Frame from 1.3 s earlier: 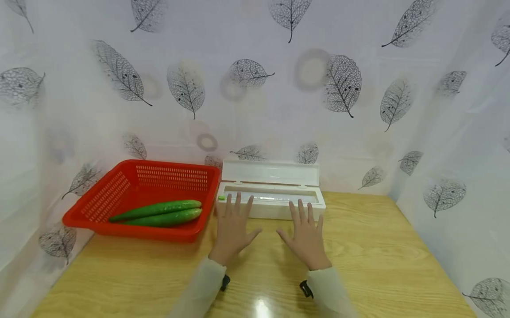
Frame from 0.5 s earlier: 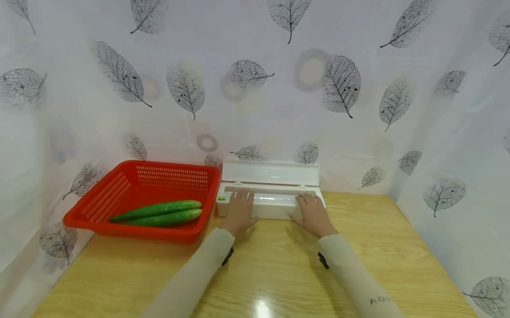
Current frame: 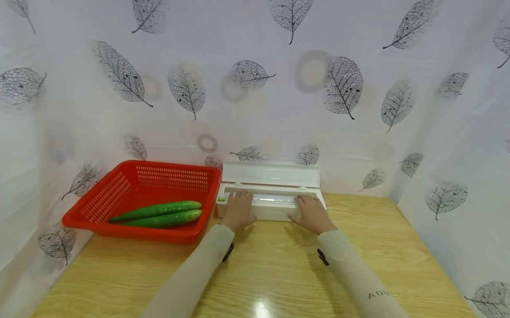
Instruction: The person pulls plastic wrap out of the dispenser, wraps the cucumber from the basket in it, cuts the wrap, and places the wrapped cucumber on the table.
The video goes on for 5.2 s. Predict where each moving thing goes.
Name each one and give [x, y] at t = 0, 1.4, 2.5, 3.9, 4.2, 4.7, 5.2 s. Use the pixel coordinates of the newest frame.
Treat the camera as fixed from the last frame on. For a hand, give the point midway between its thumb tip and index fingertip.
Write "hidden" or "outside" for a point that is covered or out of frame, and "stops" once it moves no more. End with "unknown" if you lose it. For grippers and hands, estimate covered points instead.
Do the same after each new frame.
clear plastic wrap sheet: [271, 200] [272, 200] [274, 194] [275, 192] [275, 192] [281, 193] [281, 193]
left hand: [253, 205] [255, 200] [233, 193] [237, 185] [238, 184] [244, 185] [244, 185]
right hand: [291, 208] [291, 199] [306, 199] [311, 190] [312, 189] [319, 189] [320, 190]

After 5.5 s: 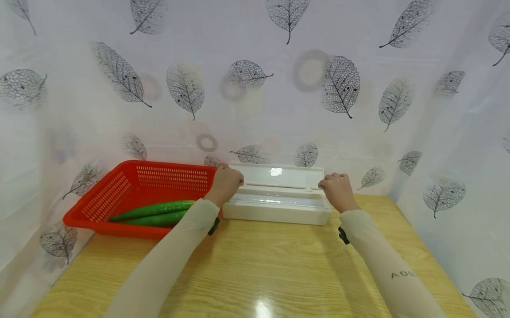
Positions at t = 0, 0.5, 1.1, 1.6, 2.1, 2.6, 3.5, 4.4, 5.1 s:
left hand: [242, 183] [243, 180] [242, 180] [241, 184] [241, 188] [239, 194] [239, 185] [240, 177] [239, 178]
right hand: [320, 186] [321, 183] [324, 182] [328, 182] [331, 187] [332, 194] [334, 189] [338, 182] [341, 181]

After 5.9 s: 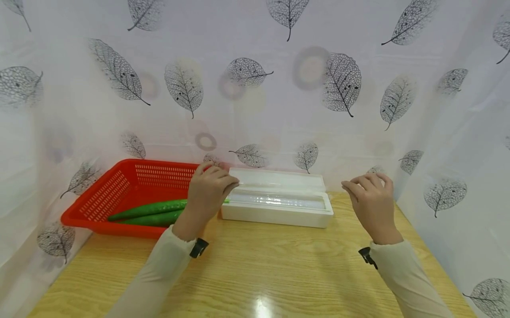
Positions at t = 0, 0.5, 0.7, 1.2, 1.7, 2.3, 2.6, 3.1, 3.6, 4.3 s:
clear plastic wrap sheet: [285, 192] [286, 192] [286, 196] [280, 229] [277, 239] [275, 241] stops
left hand: [236, 182] [236, 184] [235, 192] [230, 253] [228, 273] [228, 271] [229, 271] [224, 273] [222, 272] [235, 263]
right hand: [346, 185] [348, 186] [347, 193] [337, 257] [328, 277] [322, 275] [327, 276] [326, 277] [326, 280] [315, 270]

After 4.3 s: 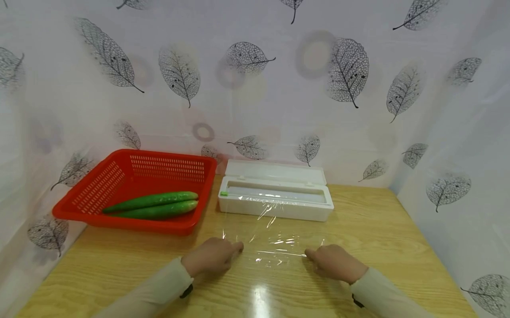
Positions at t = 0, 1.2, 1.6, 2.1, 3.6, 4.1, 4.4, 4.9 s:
green cucumber: [158, 211] [158, 211] [158, 211] [158, 211] [163, 210] [164, 196] [162, 188] [177, 183]
left hand: [234, 258] [183, 201] [175, 205] [164, 209] [161, 209] [159, 199] [160, 192] [181, 192]
right hand: [315, 265] [330, 190] stops

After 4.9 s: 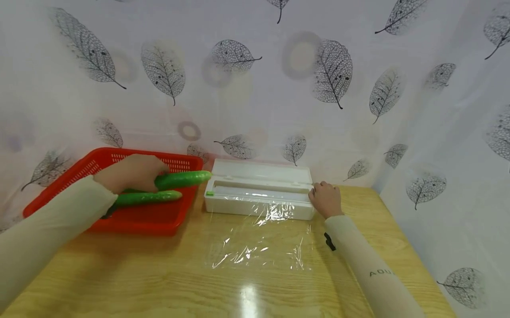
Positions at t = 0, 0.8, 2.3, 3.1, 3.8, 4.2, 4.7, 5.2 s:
clear plastic wrap sheet: [261, 236] [261, 236] [261, 236] [261, 236] [273, 227] stops
green cucumber: [160, 183] [241, 219] [267, 248] stops
left hand: [164, 192] [239, 224] [268, 254] [270, 250] [270, 250] [270, 251] [270, 250] [271, 256]
right hand: [314, 191] [317, 191] [305, 258] [308, 251] [315, 270] [315, 265] [310, 251] [307, 247]

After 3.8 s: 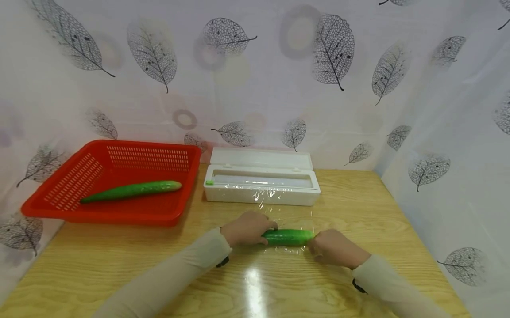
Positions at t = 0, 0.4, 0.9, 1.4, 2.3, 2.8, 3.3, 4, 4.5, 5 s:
clear plastic wrap sheet: [272, 219] [269, 219] [268, 217] [271, 216] [269, 212] [271, 208] [269, 205] [267, 206] stops
left hand: [271, 239] [271, 239] [271, 238] [272, 244] [268, 233] [269, 229] [269, 229] [268, 227] [261, 215] [256, 231]
right hand: [316, 257] [317, 252] [312, 238] [308, 234] [310, 228] [310, 222] [296, 236] [287, 230] stops

